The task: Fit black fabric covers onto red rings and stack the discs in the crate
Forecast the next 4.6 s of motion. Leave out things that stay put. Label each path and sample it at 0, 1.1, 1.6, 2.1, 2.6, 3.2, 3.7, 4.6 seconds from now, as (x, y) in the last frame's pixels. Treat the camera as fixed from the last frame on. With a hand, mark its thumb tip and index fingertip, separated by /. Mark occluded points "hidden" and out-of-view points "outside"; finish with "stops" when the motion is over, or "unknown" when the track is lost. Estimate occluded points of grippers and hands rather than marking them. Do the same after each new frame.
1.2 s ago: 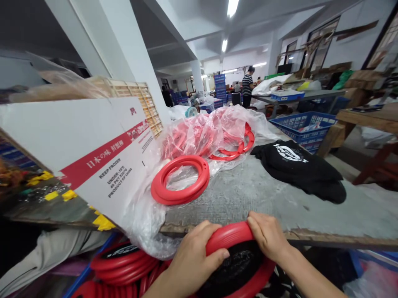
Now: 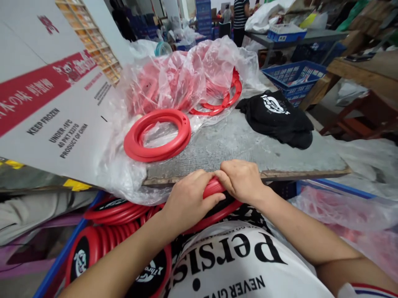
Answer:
red ring disc with black fabric cover: (213, 205) (214, 199) (225, 198) (244, 205) (255, 203) (253, 205) (253, 204) (208, 211)
left hand: (221, 195)/(216, 185) (217, 196)/(216, 184) (226, 216)/(219, 191) (236, 211)/(243, 209) (237, 238)/(244, 219) (256, 231)/(259, 217) (253, 232)/(249, 204) (214, 190)/(211, 186)
right hand: (215, 172)/(225, 178) (226, 169)/(229, 178) (256, 170)/(245, 177) (283, 188)/(263, 185) unknown

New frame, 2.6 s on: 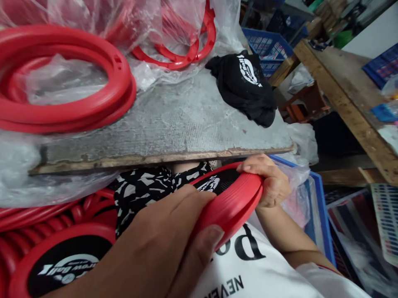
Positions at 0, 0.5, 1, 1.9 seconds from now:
red ring disc with black fabric cover: (221, 199) (218, 202) (218, 199) (150, 216)
left hand: (193, 257)/(204, 224) (220, 247)/(225, 218) (215, 240)/(214, 202) (163, 183)/(160, 176)

